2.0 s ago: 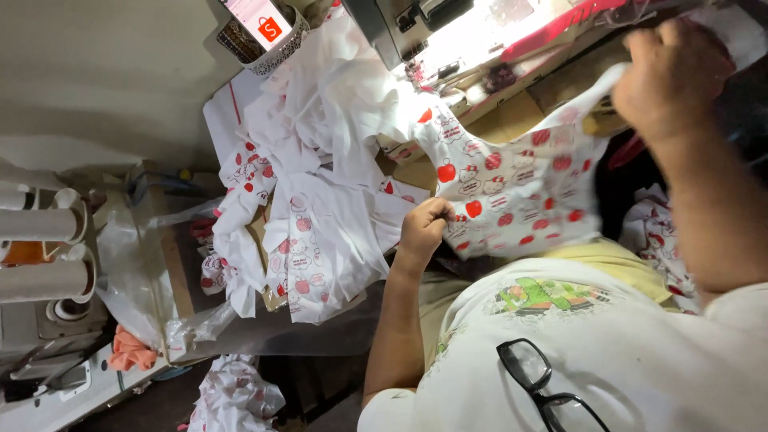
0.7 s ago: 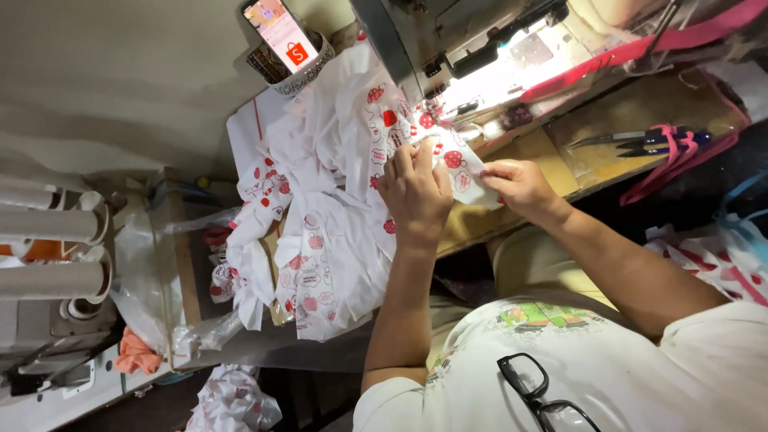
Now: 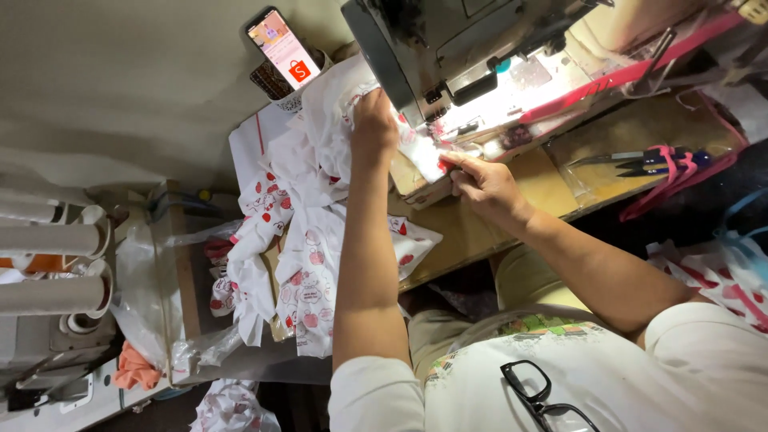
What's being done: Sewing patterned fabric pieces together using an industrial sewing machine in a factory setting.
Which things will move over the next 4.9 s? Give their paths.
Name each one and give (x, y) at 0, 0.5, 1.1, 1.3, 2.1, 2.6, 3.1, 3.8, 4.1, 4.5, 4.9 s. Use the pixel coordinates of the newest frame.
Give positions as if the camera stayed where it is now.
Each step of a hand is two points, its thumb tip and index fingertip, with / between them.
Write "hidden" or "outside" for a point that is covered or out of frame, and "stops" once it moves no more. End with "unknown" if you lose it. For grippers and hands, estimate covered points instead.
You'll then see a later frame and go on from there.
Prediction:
white garment with red apple print: (354, 120) (379, 202) (453, 218) (337, 278) (391, 225) (424, 176) (436, 188) (428, 185) (423, 195) (376, 175) (345, 138)
left hand: (384, 112)/(388, 97) (418, 223)/(418, 209) (469, 318)/(472, 299) (427, 280)/(431, 273) (420, 193)/(426, 168) (438, 182)/(451, 175) (429, 172)/(419, 146) (452, 250)/(455, 244) (397, 216)/(411, 209) (365, 150)/(369, 131) (386, 193)/(369, 177)
right hand: (453, 176)/(440, 155) (473, 198)/(450, 189) (525, 208)/(508, 201) (374, 247)/(353, 217) (456, 228)/(457, 230) (502, 183)/(504, 189) (475, 200)/(479, 206) (481, 205)/(479, 206) (472, 192)/(461, 154) (453, 177)/(442, 161) (497, 228)/(483, 221)

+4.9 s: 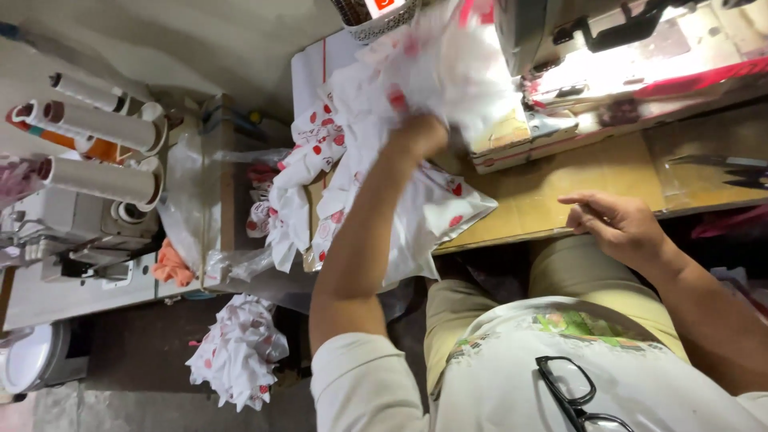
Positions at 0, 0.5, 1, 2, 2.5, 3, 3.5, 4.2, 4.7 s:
white garment with red apple print: (450, 72) (420, 37) stops
white garment with red apple print: (414, 216) (392, 220) (420, 257) (451, 242) (526, 226) (560, 218) (598, 197) (653, 180) (607, 219)
left hand: (457, 150)/(441, 129) (396, 195)/(392, 192) (456, 279)/(453, 266) (415, 181)/(418, 173) (484, 72)/(487, 68) (506, 140)/(514, 126) (541, 123)/(530, 93) (492, 157)/(488, 128) (505, 250)/(518, 251)
right hand: (578, 213)/(563, 202) (543, 226)/(527, 214) (476, 227)/(464, 184) (508, 232)/(492, 204) (500, 197)/(492, 194) (554, 210)/(552, 215) (588, 183)/(579, 189) (559, 187)/(558, 185) (660, 220)/(639, 197)

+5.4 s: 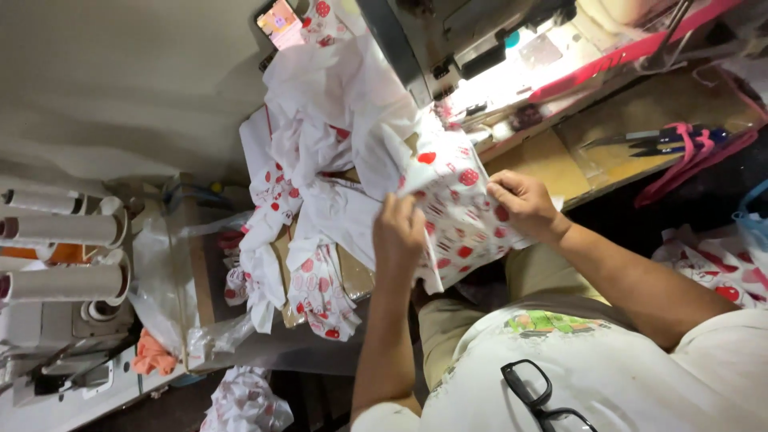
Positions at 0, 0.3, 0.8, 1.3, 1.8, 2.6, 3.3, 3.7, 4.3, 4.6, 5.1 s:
white garment with red apple print: (456, 204) (430, 172) (404, 134) (369, 86) (434, 199) (347, 233) (413, 195) (432, 183) (430, 147) (442, 167) (448, 163)
left hand: (418, 216)/(421, 206) (401, 123)/(399, 119) (444, 155)/(437, 131) (392, 90)/(393, 83) (449, 221)/(452, 216) (432, 255)/(440, 244) (445, 172)/(452, 149) (437, 140)/(429, 118) (453, 181)/(444, 146) (427, 149)/(418, 125) (459, 228)/(460, 205)
right hand: (491, 185)/(486, 196) (479, 166)/(477, 178) (478, 164)/(469, 147) (464, 156)/(449, 129) (453, 199)/(434, 192) (376, 195)/(363, 183) (462, 210)/(454, 209) (504, 176)/(493, 179) (513, 173)/(513, 176) (490, 183)/(490, 182) (490, 189)/(481, 160)

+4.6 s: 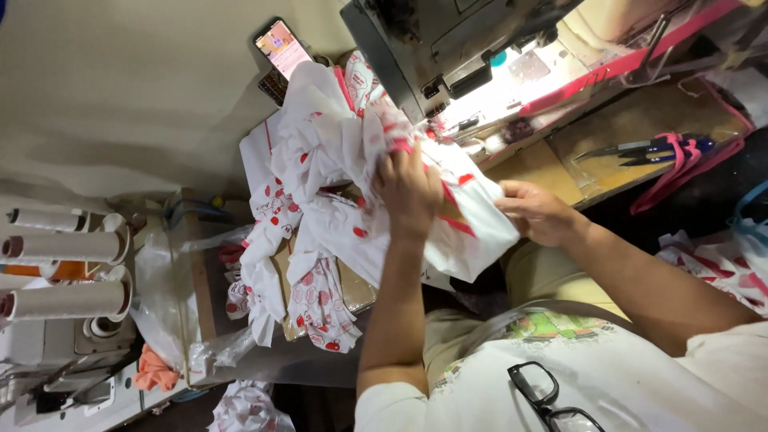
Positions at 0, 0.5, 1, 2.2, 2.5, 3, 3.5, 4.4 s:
white garment with red apple print: (444, 192) (450, 189) (410, 179) (319, 137) stops
white garment with red apple print: (348, 238) (348, 238) (348, 238) (371, 250) (379, 255) (359, 303) (420, 261) (422, 246)
left hand: (428, 169)/(418, 146) (462, 246)/(462, 224) (397, 199)/(407, 194) (326, 222)/(318, 215) (394, 275)/(390, 251) (279, 274)/(284, 262) (370, 167)/(373, 172) (412, 162)/(420, 157)
right hand: (491, 201)/(491, 200) (492, 208)/(482, 179) (468, 171)/(456, 161) (494, 218)/(483, 210) (442, 232)/(427, 207) (450, 274)/(422, 263) (476, 246)/(463, 237) (471, 227)/(472, 229)

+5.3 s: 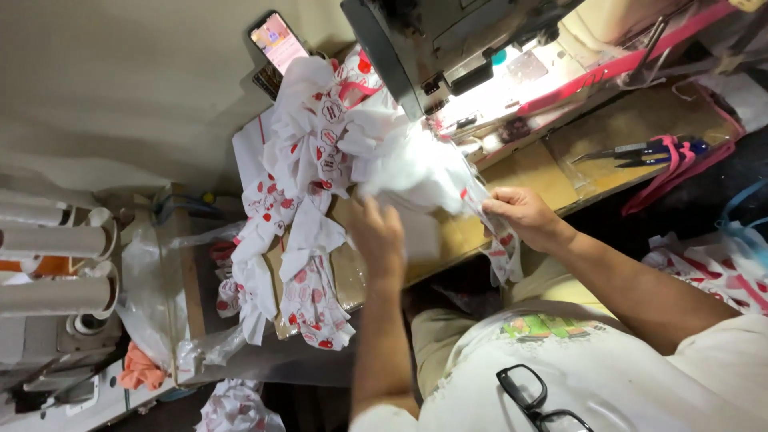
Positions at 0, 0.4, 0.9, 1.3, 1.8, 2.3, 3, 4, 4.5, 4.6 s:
white garment with red apple print: (432, 180) (448, 182) (469, 220) (487, 223) (454, 208) (425, 165) (396, 128) (524, 192) (359, 244) (370, 237)
left hand: (387, 208)/(376, 197) (430, 198)/(412, 178) (433, 231)/(431, 225) (437, 241)/(434, 226) (431, 228)/(423, 205) (401, 130)/(404, 116) (396, 124)/(399, 115) (460, 285)/(458, 277) (414, 312)/(413, 310) (393, 280)/(386, 269)
right hand: (481, 208)/(481, 216) (472, 191)/(474, 197) (515, 211)/(491, 198) (600, 161)/(593, 160) (479, 190)/(480, 206) (469, 174)/(472, 184) (460, 176)/(448, 158) (447, 208)/(435, 207) (398, 228)/(395, 224) (430, 252)/(421, 228)

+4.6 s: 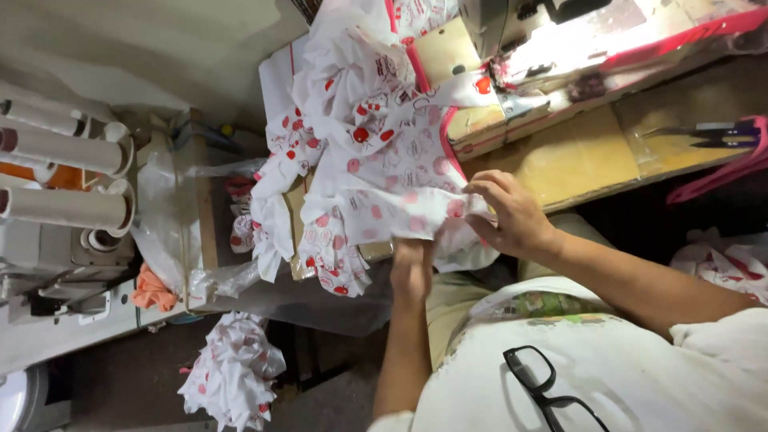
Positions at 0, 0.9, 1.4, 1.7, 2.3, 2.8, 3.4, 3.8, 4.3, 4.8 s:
white garment with red apple print: (402, 192) (439, 174) (465, 169) (474, 150) (474, 159) (472, 135) (481, 156) (475, 153) (438, 106) (392, 102)
white garment with red apple print: (332, 258) (332, 258) (332, 258) (332, 258) (332, 258) (332, 258) (332, 258) (332, 258) (332, 258) (316, 230)
left hand: (417, 240)/(411, 227) (425, 173)/(430, 167) (493, 132)/(493, 108) (485, 136)/(489, 133) (508, 125)/(501, 98) (519, 171)/(506, 126) (455, 79)/(442, 63) (476, 216)/(486, 204) (423, 97)/(435, 81) (331, 194)/(334, 189)
right hand: (465, 215)/(461, 188) (494, 215)/(479, 187) (557, 171)/(550, 181) (563, 158)/(562, 165) (571, 166)/(572, 174) (559, 177)/(558, 177) (522, 172)/(518, 172) (535, 175)/(528, 148) (506, 121)/(498, 104) (388, 181)/(371, 147)

